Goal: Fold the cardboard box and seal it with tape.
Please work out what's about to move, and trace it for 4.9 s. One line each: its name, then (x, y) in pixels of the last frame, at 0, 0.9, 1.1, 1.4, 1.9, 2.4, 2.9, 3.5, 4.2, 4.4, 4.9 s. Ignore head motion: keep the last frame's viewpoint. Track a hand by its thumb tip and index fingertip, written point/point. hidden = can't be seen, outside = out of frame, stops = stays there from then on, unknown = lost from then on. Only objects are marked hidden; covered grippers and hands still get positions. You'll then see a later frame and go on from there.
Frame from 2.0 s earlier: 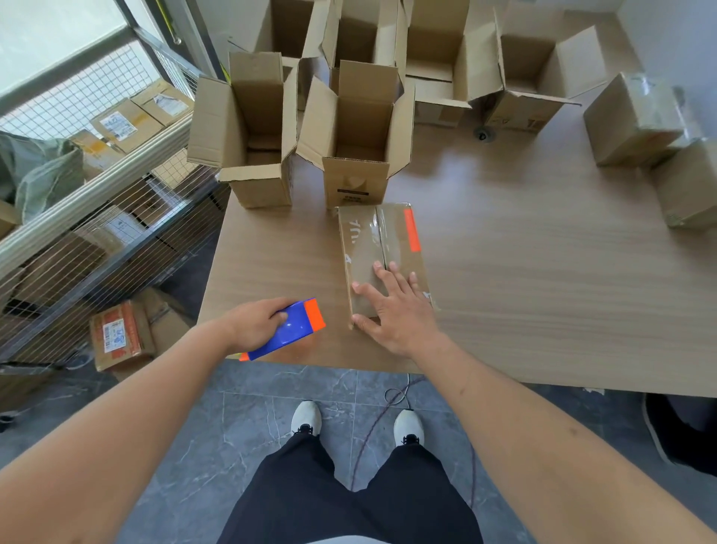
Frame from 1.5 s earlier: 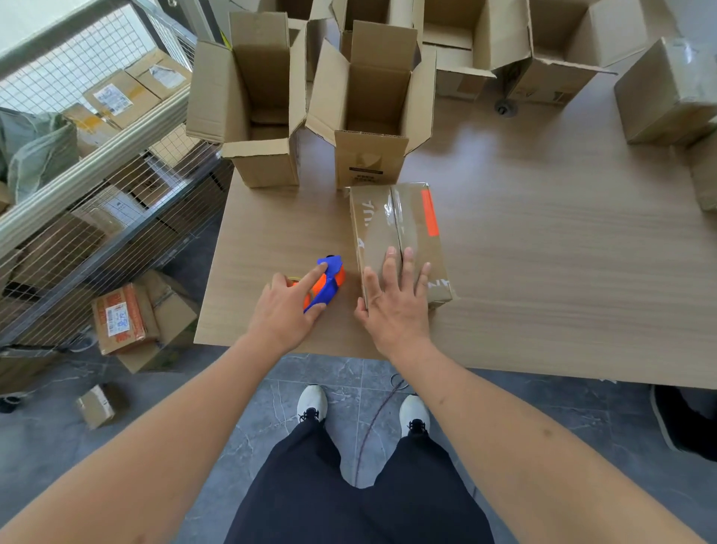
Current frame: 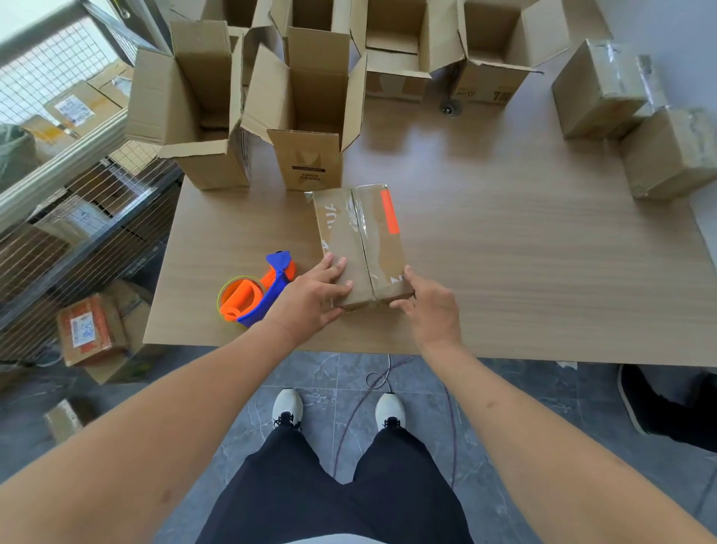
cardboard box with orange label: (360, 247) (359, 244) (360, 244) (369, 251) (409, 259) (392, 249) (395, 252) (391, 241) (376, 235) (374, 234) (374, 227)
left hand: (337, 317)/(348, 289) (335, 315)/(351, 283) (330, 312)/(351, 283) (326, 311)/(362, 277) (353, 284)/(377, 257) (357, 315)/(373, 286) (357, 321)/(371, 293) (364, 304)/(371, 275) (344, 299)/(358, 263) (335, 285)/(355, 265) (313, 256)/(326, 225)
right hand: (392, 305)/(405, 274) (375, 317)/(374, 277) (376, 318)/(375, 279) (356, 315)/(390, 268) (424, 317)/(421, 260) (441, 268)/(405, 238) (367, 324)/(378, 260) (373, 312)/(374, 255) (386, 293)/(375, 256) (389, 291)/(377, 257) (334, 278)/(378, 218)

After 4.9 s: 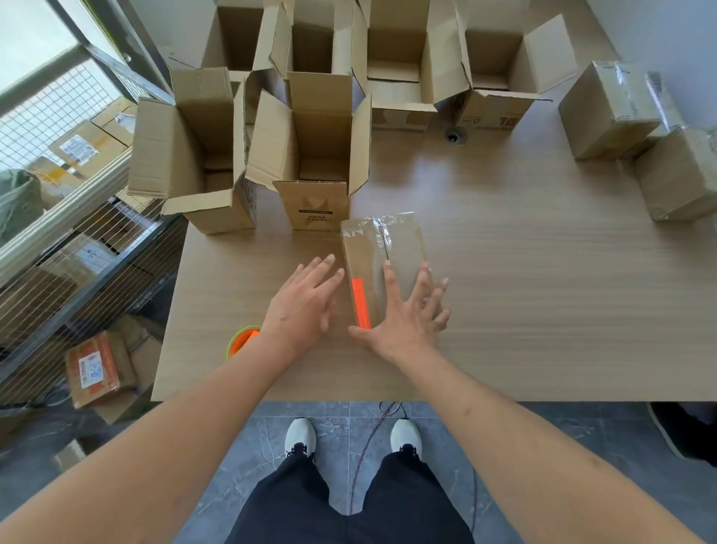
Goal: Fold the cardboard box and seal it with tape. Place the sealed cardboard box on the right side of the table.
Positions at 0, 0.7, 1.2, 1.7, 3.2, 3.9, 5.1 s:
cardboard box with orange label: (387, 273) (398, 284) (494, 277) outside outside outside hidden
left hand: (325, 304)/(336, 271) (318, 283)/(332, 244) (392, 241)/(412, 174) (642, 254)/(663, 176) outside/(716, 240) outside/(705, 249) (653, 322)/(581, 241)
right hand: (347, 328)/(391, 263) (351, 326)/(396, 262) (420, 317)/(506, 234) (711, 356)/outside outside outside outside/(706, 211)

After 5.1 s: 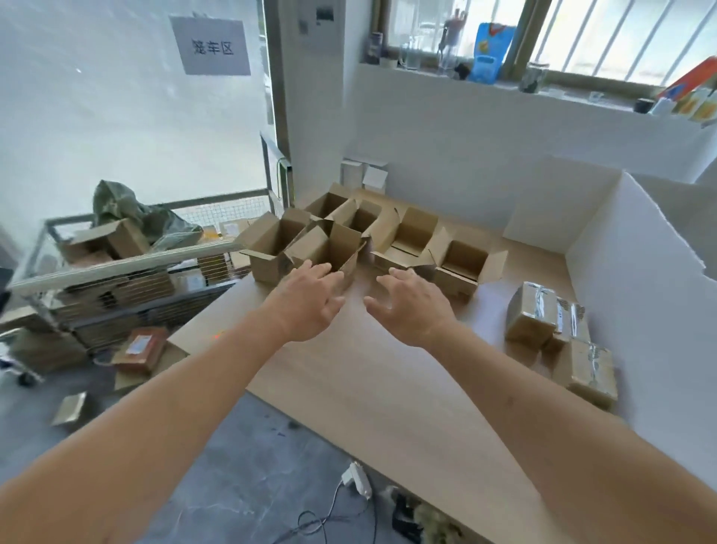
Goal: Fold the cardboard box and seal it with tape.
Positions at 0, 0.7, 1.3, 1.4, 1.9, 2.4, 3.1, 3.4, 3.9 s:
small cardboard box with black logo: (330, 252) (330, 252) (335, 262) (334, 262) (333, 287) (329, 328) (326, 334) (317, 340) (314, 331)
left hand: (341, 297)/(338, 271) (274, 258)/(278, 246) (285, 253)/(291, 247) (285, 253)/(292, 249) (285, 272)/(298, 268) (302, 293)/(318, 273) (304, 333)/(311, 322) (306, 318)/(295, 309) (256, 346)/(258, 319)
right hand: (367, 297)/(380, 277) (288, 259)/(301, 259) (310, 270)/(303, 265) (312, 271)/(303, 268) (315, 297)/(310, 294) (338, 335)/(337, 331) (351, 332)/(354, 310) (315, 319)/(332, 322) (322, 324)/(332, 313)

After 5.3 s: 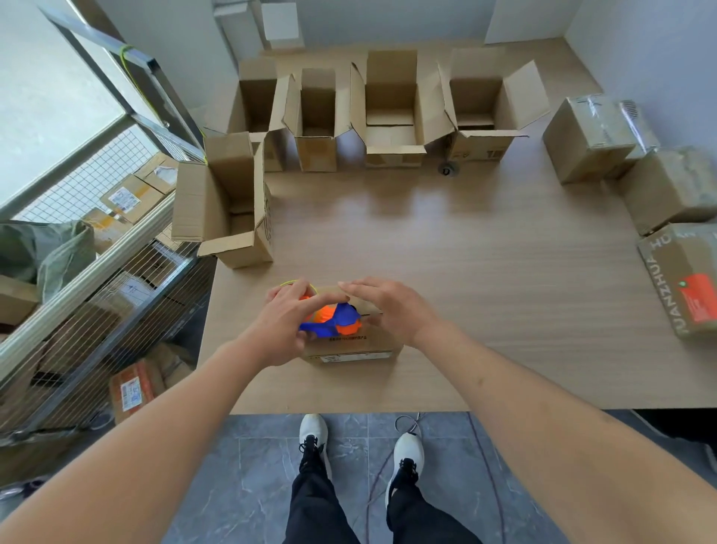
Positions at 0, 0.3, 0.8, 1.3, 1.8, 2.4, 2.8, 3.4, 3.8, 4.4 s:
blue and orange tape dispenser: (323, 319) (321, 319) (321, 320) (315, 319) (318, 319) (321, 319) (319, 318) (265, 323) (229, 335) (249, 347)
small cardboard box with black logo: (352, 330) (352, 327) (352, 327) (352, 327) (352, 327) (352, 327) (351, 321) (337, 322) (339, 322) (350, 317)
left hand: (302, 332)/(343, 292) (304, 332)/(343, 294) (324, 333)/(343, 294) (315, 329)/(335, 292) (320, 328)/(340, 293) (323, 325)/(341, 294) (324, 329)/(341, 292) (283, 313)/(304, 298) (243, 325)/(261, 313) (260, 332)/(274, 331)
right hand: (369, 324)/(344, 287) (373, 310)/(346, 300) (356, 304)/(344, 299) (397, 302)/(389, 306) (416, 305)/(424, 314) (399, 308)/(401, 315) (392, 288)/(391, 273) (378, 288)/(376, 276) (376, 290)/(381, 276) (293, 318)/(315, 279)

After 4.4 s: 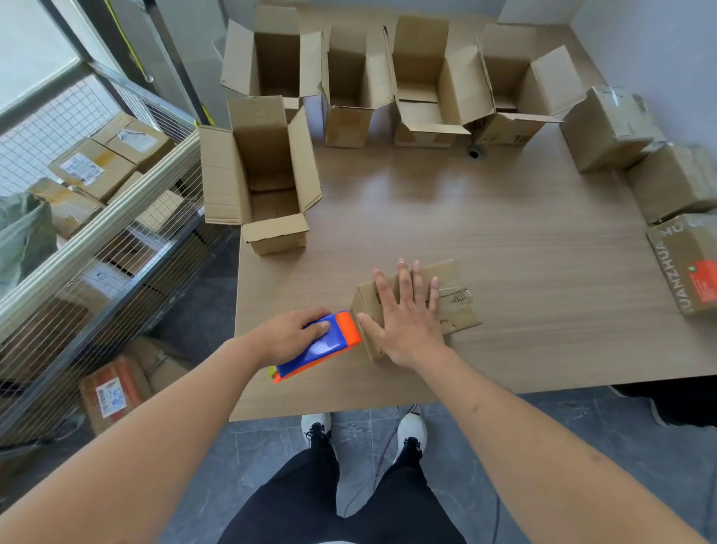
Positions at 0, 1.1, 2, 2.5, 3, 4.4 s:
blue and orange tape dispenser: (316, 344) (364, 354) (372, 389) (356, 373) (364, 364) (337, 371)
small cardboard box with black logo: (416, 307) (395, 281) stops
left hand: (323, 327)/(334, 325) (356, 373)/(377, 329) (365, 380)/(399, 343) (353, 362)/(379, 328) (364, 352)/(384, 321) (346, 351)/(355, 335)
right hand: (361, 310)/(379, 267) (401, 335)/(383, 324) (493, 316)/(497, 321) (472, 310)/(473, 313) (461, 297)/(460, 271) (404, 339)/(388, 299)

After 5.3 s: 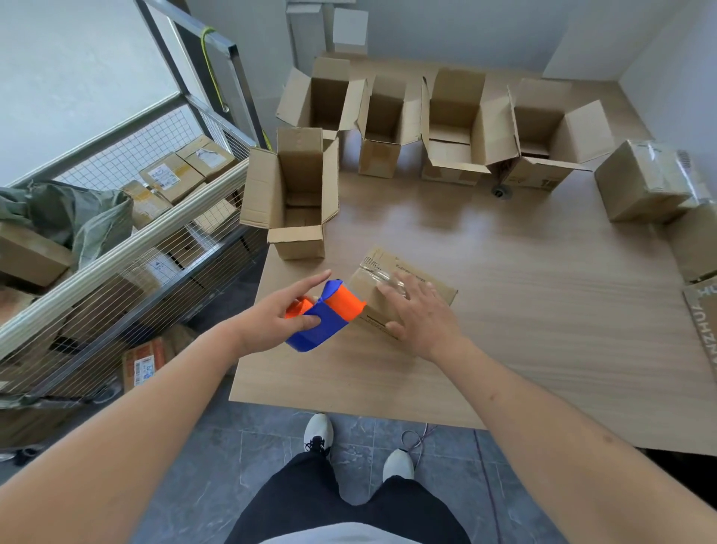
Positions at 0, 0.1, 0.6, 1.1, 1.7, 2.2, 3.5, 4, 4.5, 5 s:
blue and orange tape dispenser: (323, 315) (317, 314) (304, 319) (320, 338) (343, 359) (302, 354) (316, 344) (304, 354) (292, 361) (314, 339)
small cardboard box with black logo: (400, 294) (401, 291) (391, 283) (378, 285) (378, 285) (378, 285) (370, 279) stops
left hand: (319, 321)/(331, 274) (312, 324)/(330, 279) (292, 331)/(320, 291) (307, 346)/(341, 310) (339, 357)/(366, 319) (304, 339)/(334, 317) (318, 330)/(343, 311) (302, 345)/(323, 320) (296, 340)/(311, 334) (321, 346)/(317, 310)
right hand: (390, 326)/(382, 287) (412, 322)/(377, 293) (386, 328)/(364, 287) (372, 326)/(353, 305) (378, 330)/(373, 329) (410, 319)/(410, 322) (364, 332)/(360, 291) (369, 330)/(359, 295) (363, 330)/(356, 293) (351, 325)/(357, 297)

